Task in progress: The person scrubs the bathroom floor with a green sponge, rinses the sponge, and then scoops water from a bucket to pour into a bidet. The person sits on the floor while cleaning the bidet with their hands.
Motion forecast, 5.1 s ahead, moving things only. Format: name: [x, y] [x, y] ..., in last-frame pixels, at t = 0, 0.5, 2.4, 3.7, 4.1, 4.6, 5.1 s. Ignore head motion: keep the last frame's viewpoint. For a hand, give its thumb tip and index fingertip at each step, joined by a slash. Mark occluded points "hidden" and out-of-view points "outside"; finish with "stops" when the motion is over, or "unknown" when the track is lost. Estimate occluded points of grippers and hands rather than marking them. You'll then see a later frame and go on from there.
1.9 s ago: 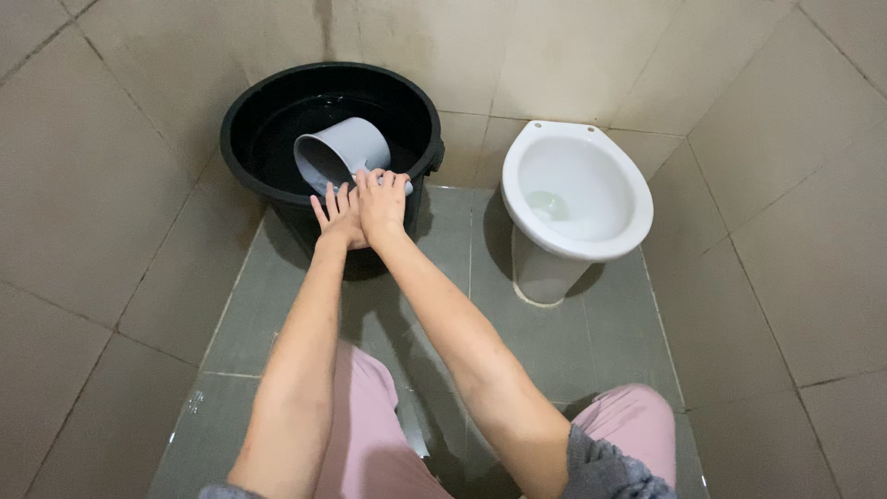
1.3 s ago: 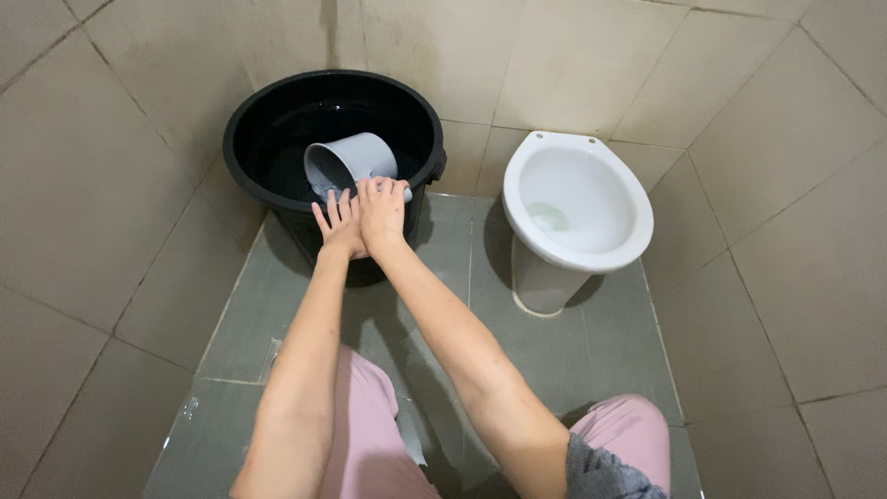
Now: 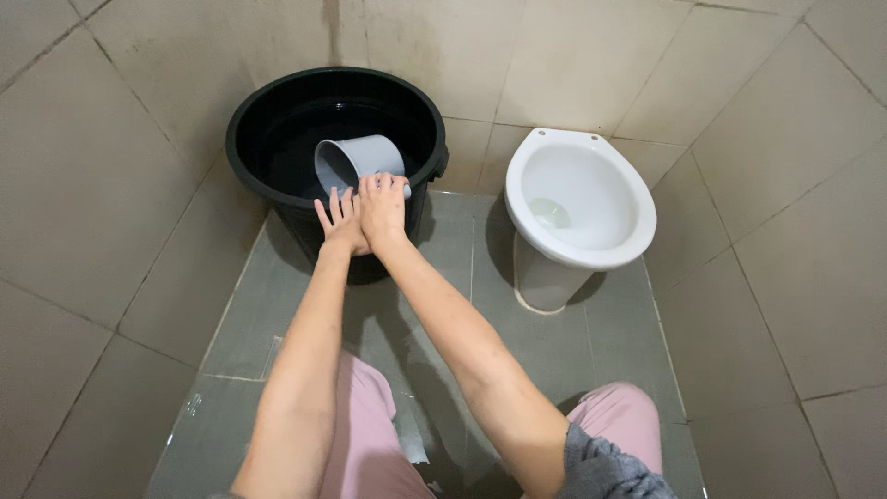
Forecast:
grey plastic water dipper: [359, 162] [361, 162] hidden [626, 109] [382, 100] [339, 172] [369, 140]
left hand: [377, 248]/[357, 192] [377, 246]/[356, 190] [388, 255]/[355, 190] [388, 259]/[354, 191] [390, 258]/[364, 197] [379, 237]/[348, 190] [388, 225]/[359, 195]

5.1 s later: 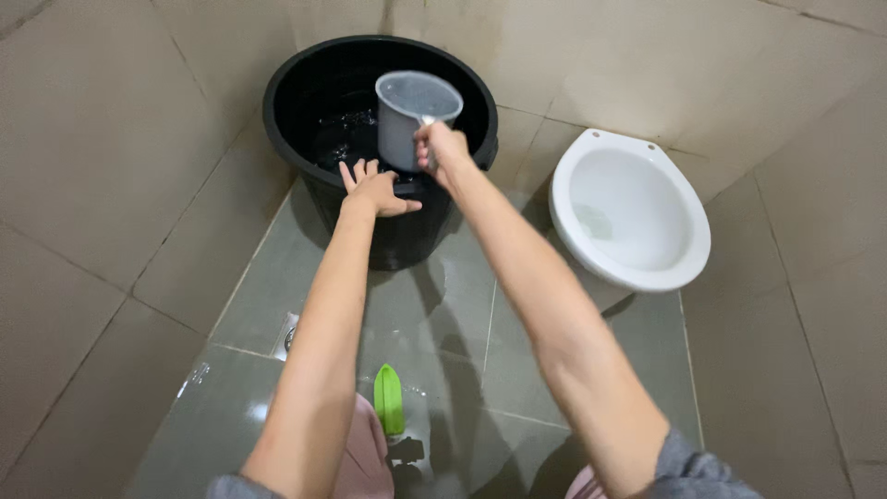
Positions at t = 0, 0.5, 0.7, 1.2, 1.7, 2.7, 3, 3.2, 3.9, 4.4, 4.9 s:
grey plastic water dipper: [414, 118] [584, 81] [662, 121] [772, 218] [792, 172] [415, 135] [394, 135] [392, 121] [594, 107] [752, 177] [827, 170]
left hand: [418, 210]/[393, 174] [544, 219]/[535, 155] [613, 224]/[606, 168] [759, 214]/[759, 236] [656, 215]/[635, 214] [442, 193]/[401, 167] [443, 195]/[402, 178] [447, 195]/[401, 177] [554, 169]/[543, 159] [600, 232]/[594, 225] [595, 236]/[590, 227]
right hand: [420, 133]/[422, 137] [603, 86]/[604, 95] [693, 121]/[689, 134] [713, 246]/[734, 241] [729, 240]/[750, 214] [412, 164]/[423, 159] [406, 148]/[407, 162] [412, 132]/[411, 149] [638, 93]/[627, 108] [738, 194]/[746, 201] [747, 218]/[787, 195]

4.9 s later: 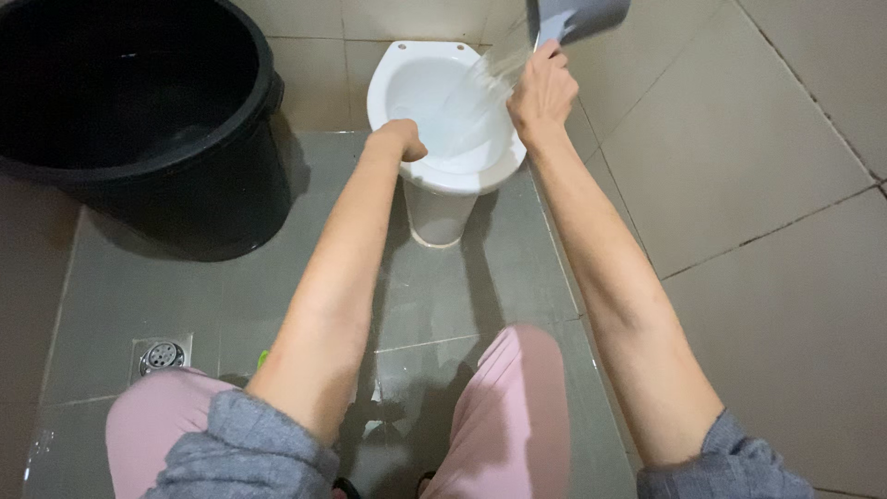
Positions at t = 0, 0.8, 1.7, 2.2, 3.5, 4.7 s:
grey plastic water dipper: [575, 14] [127, 32] [104, 90] outside outside [188, 107]
left hand: [412, 152]/[407, 144] [155, 146]/[99, 133] [167, 155]/[87, 132] [299, 84]/[282, 56] [454, 115]/[452, 88] [174, 167]/[149, 152]
right hand: [529, 87]/[552, 52] [206, 114]/[198, 90] [118, 89]/[139, 111] outside/[270, 23] [518, 111]/[544, 67] [172, 160]/[178, 140]

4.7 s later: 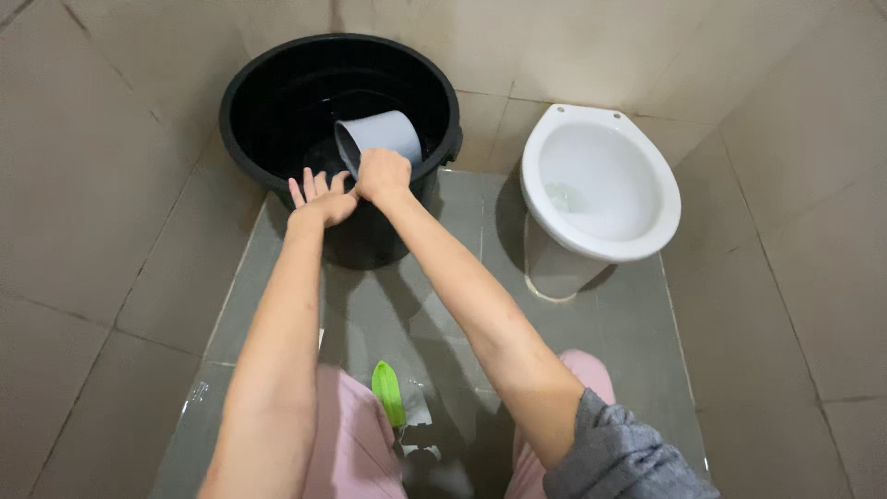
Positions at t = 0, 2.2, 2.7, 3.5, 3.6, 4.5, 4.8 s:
grey plastic water dipper: [378, 141] [351, 177] stops
left hand: [361, 190]/[343, 173] [368, 193]/[342, 201] outside outside outside outside [345, 32]/[318, 18]
right hand: [362, 184]/[371, 169] outside outside outside outside outside [369, 152]/[375, 117]

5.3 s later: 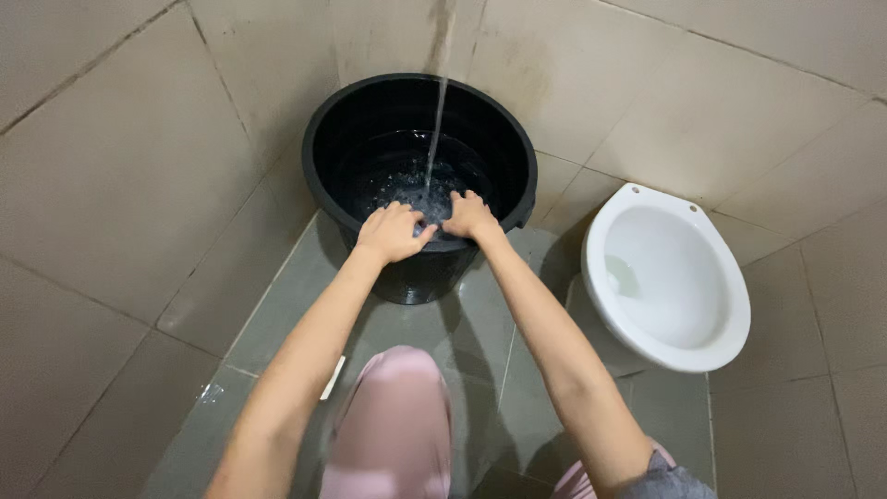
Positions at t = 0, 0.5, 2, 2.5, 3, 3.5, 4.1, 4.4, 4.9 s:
grey plastic water dipper: [424, 215] [423, 219] [434, 215] [438, 222] [441, 218] [440, 215] [442, 197] [456, 194] [554, 200]
left hand: [432, 230]/[420, 222] [423, 232]/[418, 227] [423, 232]/[416, 228] [426, 236]/[418, 230] [430, 235]/[419, 229] [431, 236]/[418, 228] [428, 234]/[417, 223] [433, 236]/[421, 223] [431, 219]/[414, 204]
right hand: [445, 226]/[454, 197] [455, 221]/[457, 208] [448, 223]/[461, 220] [448, 230]/[460, 223] [449, 232]/[459, 221] [446, 224]/[461, 217] [448, 194]/[453, 214] [461, 203]/[463, 227] [565, 197]/[550, 212]

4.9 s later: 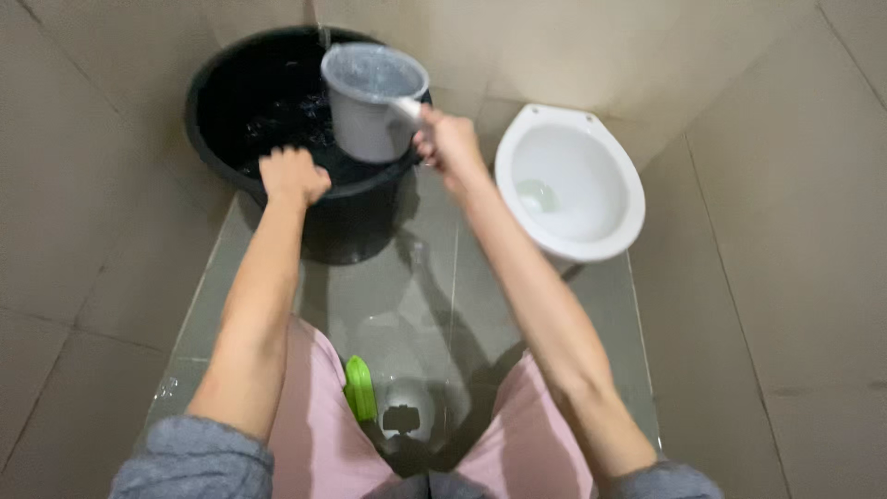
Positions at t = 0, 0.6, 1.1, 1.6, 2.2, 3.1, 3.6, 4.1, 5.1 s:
grey plastic water dipper: [374, 100] [597, 150] [627, 186] [626, 183] [636, 153] [466, 22] [330, 109] [324, 147] [535, 94]
left hand: [321, 169]/[301, 157] [534, 179]/[535, 175] [557, 208]/[552, 203] [547, 209]/[547, 208] [568, 206]/[569, 188] [406, 103]/[403, 105] [303, 132]/[298, 144] [298, 129]/[296, 141] [539, 182]/[532, 182]
right hand: [424, 110]/[416, 128] [635, 173]/[636, 178] [651, 206]/[664, 186] [627, 213]/[624, 200] [642, 243]/[626, 220] [472, 139]/[480, 121] [330, 146]/[334, 124] [329, 142]/[341, 160] [577, 144]/[568, 154]

